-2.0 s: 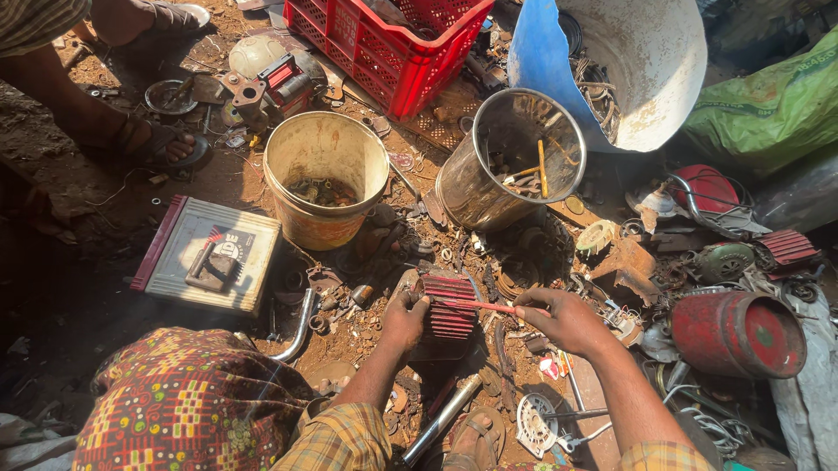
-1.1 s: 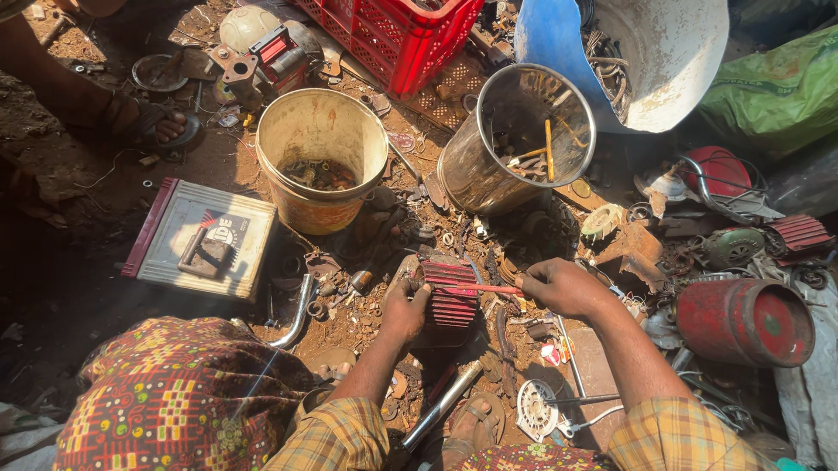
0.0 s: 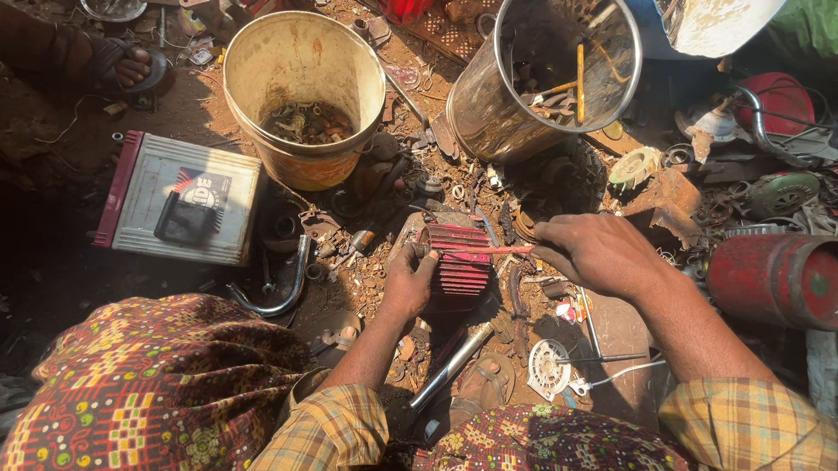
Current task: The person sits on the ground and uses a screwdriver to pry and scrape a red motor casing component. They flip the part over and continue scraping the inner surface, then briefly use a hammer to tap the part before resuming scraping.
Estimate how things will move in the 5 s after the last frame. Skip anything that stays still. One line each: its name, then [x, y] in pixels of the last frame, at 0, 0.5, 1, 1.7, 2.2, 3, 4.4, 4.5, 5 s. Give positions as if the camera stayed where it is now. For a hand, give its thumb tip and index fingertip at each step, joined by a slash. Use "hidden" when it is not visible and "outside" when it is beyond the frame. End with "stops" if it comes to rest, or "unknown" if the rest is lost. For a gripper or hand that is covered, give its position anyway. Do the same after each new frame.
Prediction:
red finned motor casing: [457, 259] [453, 264] [456, 263] [453, 267] [451, 269] [431, 262] [436, 261] stops
red-handled screwdriver: [509, 250] [512, 259] [516, 261] [521, 272] [568, 284] [543, 287] [519, 289] [463, 334] [534, 296]
left hand: [432, 255]/[431, 257] [440, 267]/[436, 254] [431, 264]/[424, 250] [444, 270]/[416, 250] [463, 292]/[435, 268] [411, 233]/[388, 220] [421, 224]/[408, 229] stops
right hand: [532, 257]/[536, 236] [533, 267]/[540, 235] [550, 272]/[559, 258] [557, 277]/[561, 272] [602, 292]/[609, 279] [577, 306]/[576, 283] [531, 311]/[533, 295] [497, 326]/[498, 311] [561, 299]/[559, 299]

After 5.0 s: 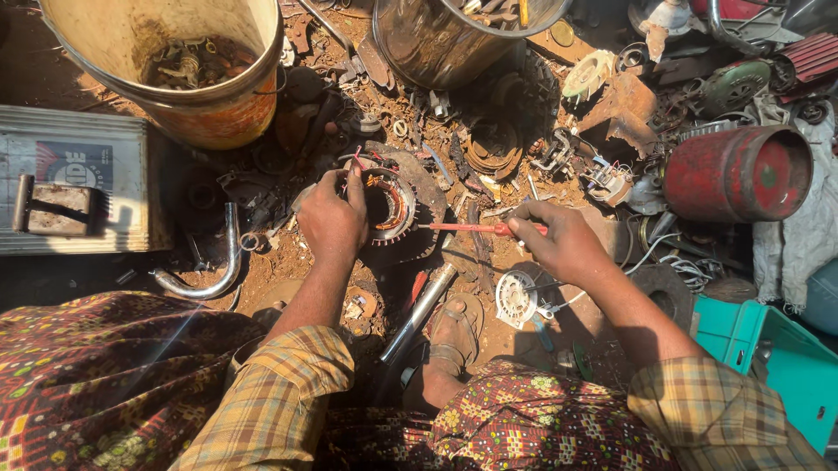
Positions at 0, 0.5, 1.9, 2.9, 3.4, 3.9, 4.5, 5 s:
red-handled screwdriver: [487, 229] [495, 244] [470, 232] [464, 227] [438, 253] [414, 277] [431, 290] [408, 288]
right hand: [514, 227]/[513, 228] [532, 254]/[518, 253] [487, 229]/[506, 226] [479, 219]/[501, 221] [418, 181]/[432, 172] [442, 255]/[451, 262] [424, 228]/[422, 235] [409, 229]/[409, 240]

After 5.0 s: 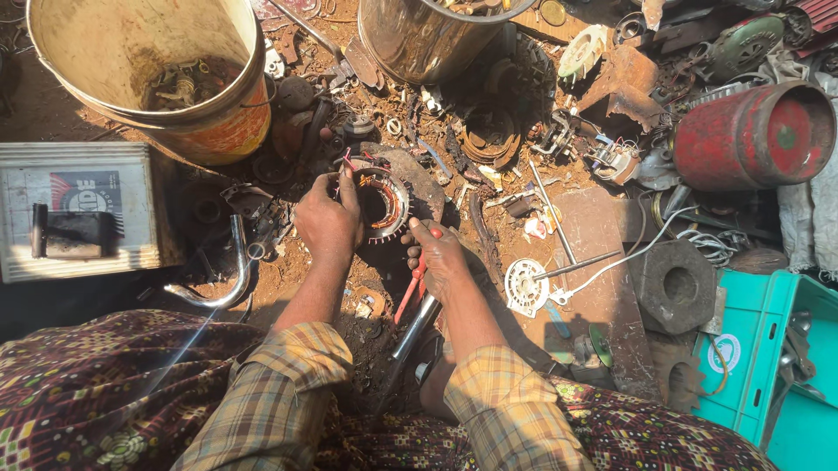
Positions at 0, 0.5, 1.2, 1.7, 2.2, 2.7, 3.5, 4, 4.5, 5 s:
red-handled screwdriver: [415, 280] [411, 274] [406, 276] [412, 282] [412, 278] [410, 277] [410, 278] [414, 282] [417, 276] [428, 222]
right hand: [412, 220]/[414, 231] [406, 226]/[408, 223] [408, 218]/[409, 224] [410, 234]/[415, 235] [405, 223]/[404, 225] [406, 221]/[406, 223] [405, 220]/[409, 223] [407, 218]/[406, 227] [414, 219]/[420, 200] [405, 213]/[410, 195]

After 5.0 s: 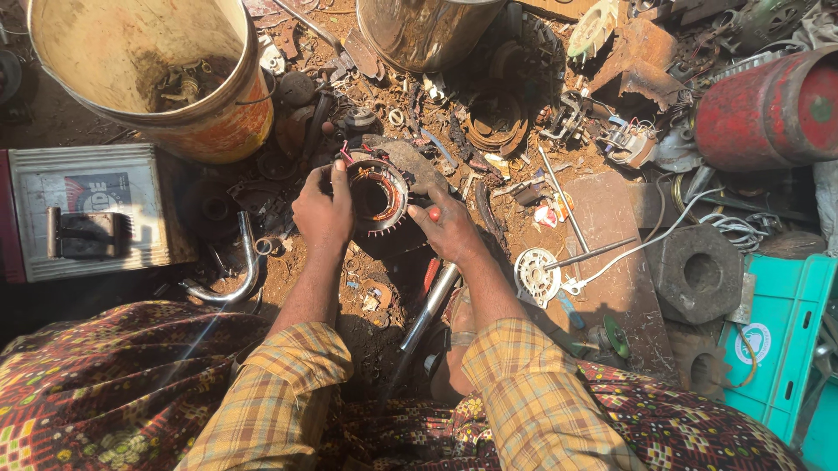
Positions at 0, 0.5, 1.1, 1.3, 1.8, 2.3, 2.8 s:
red-handled screwdriver: [432, 216] [424, 215] [440, 279] [428, 285] [413, 272] [415, 274] [472, 214]
left hand: [334, 163]/[330, 170] [298, 178]/[321, 183] [357, 145]/[330, 141] [336, 124]/[332, 126] [313, 137]/[318, 128] [386, 144]/[329, 123] [391, 150]/[359, 125]
right hand: [407, 208]/[414, 189] [400, 201]/[408, 187] [429, 209]/[427, 215] [430, 208]/[427, 214] [420, 191]/[415, 205] [427, 214]/[424, 225] [521, 173]/[504, 172]

